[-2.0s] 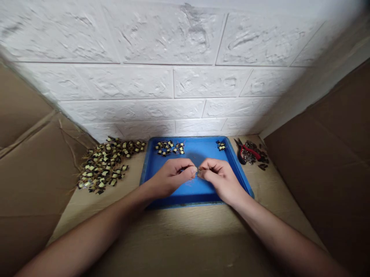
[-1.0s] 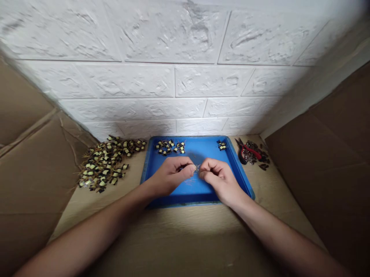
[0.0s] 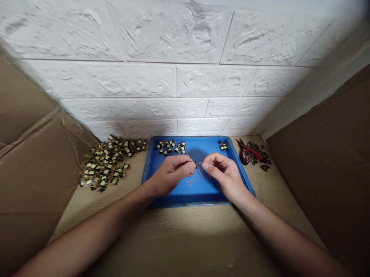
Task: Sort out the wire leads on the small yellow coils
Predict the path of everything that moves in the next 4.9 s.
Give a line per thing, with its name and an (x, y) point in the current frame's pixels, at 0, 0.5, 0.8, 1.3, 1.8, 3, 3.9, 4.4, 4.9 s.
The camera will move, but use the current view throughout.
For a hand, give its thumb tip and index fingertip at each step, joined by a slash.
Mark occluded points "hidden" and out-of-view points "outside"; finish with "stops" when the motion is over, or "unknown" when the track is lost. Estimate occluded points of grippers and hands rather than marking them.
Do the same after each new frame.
right hand: (204, 163)/(206, 169) (207, 162)/(207, 164) (206, 164)/(208, 167) (204, 163)/(204, 160) (205, 166)/(205, 166) (206, 169)/(205, 174) (209, 172)/(209, 176) (201, 176)/(199, 179) (200, 169)/(201, 171)

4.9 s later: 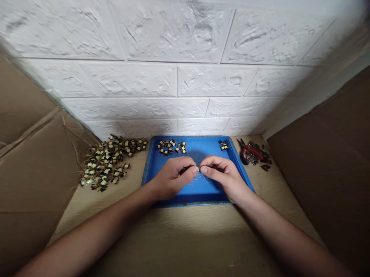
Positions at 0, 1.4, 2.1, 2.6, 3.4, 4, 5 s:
right hand: (201, 169)/(201, 171) (201, 173)/(202, 172) (207, 177)/(209, 170) (202, 177)/(200, 179) (203, 178)/(198, 176) (206, 173)/(205, 172) (205, 174)/(202, 172)

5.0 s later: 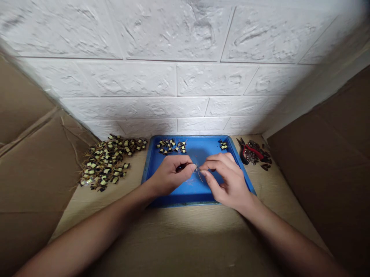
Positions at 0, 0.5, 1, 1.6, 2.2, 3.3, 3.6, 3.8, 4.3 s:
small yellow coil with wire leads: (195, 167) (196, 167) (196, 167) (196, 167) (196, 170) (195, 169) (196, 170) (197, 169) (197, 175)
left hand: (195, 166)/(188, 177) (195, 167)/(189, 178) (196, 167)/(191, 178) (197, 167)/(192, 178) (197, 169)/(190, 180) (196, 168)/(190, 179) (197, 170)/(192, 179) (198, 170)/(196, 178) (197, 177)/(190, 183)
right hand: (205, 173)/(202, 172) (205, 171)/(201, 170) (204, 173)/(200, 172) (204, 173)/(200, 175) (202, 172)/(202, 177) (201, 167)/(198, 166) (200, 169)/(201, 170) (202, 168)/(202, 170) (205, 166)/(206, 172)

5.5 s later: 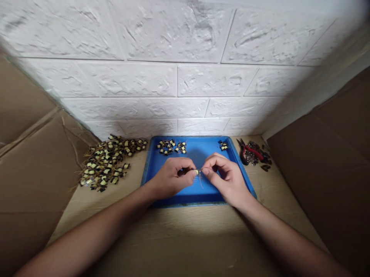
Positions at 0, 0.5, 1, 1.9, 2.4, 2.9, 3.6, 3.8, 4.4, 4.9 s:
right hand: (205, 169)/(206, 175) (203, 170)/(205, 176) (204, 171)/(205, 175) (207, 174)/(206, 176) (205, 172)/(204, 175) (205, 174)/(205, 177) (201, 169)/(199, 169) (202, 168)/(198, 165) (201, 168)/(205, 173) (204, 170)/(205, 175)

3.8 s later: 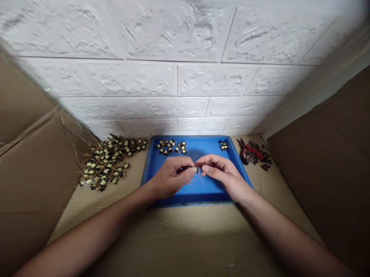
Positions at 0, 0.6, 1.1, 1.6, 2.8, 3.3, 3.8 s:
right hand: (202, 167)/(198, 165) (201, 167)/(205, 173) (204, 169)/(205, 174) (202, 173)/(201, 175) (203, 171)/(206, 176) (207, 174)/(205, 174) (203, 176)/(202, 176)

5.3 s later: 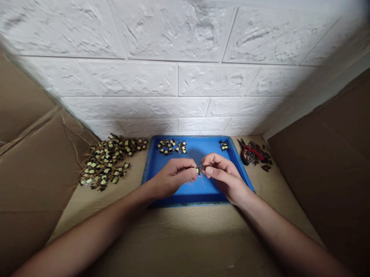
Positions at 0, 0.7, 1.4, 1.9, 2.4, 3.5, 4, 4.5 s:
left hand: (198, 172)/(194, 182) (198, 169)/(194, 180) (198, 170)/(195, 180) (199, 171)/(195, 181) (199, 172)/(194, 181) (196, 174)/(191, 182) (198, 172)/(193, 180) (202, 170)/(203, 175)
right hand: (206, 169)/(205, 167) (201, 173)/(198, 168) (204, 171)/(200, 167) (202, 171)/(206, 174) (202, 171)/(205, 176) (200, 172)/(202, 176) (197, 179)/(195, 168) (202, 172)/(208, 174)

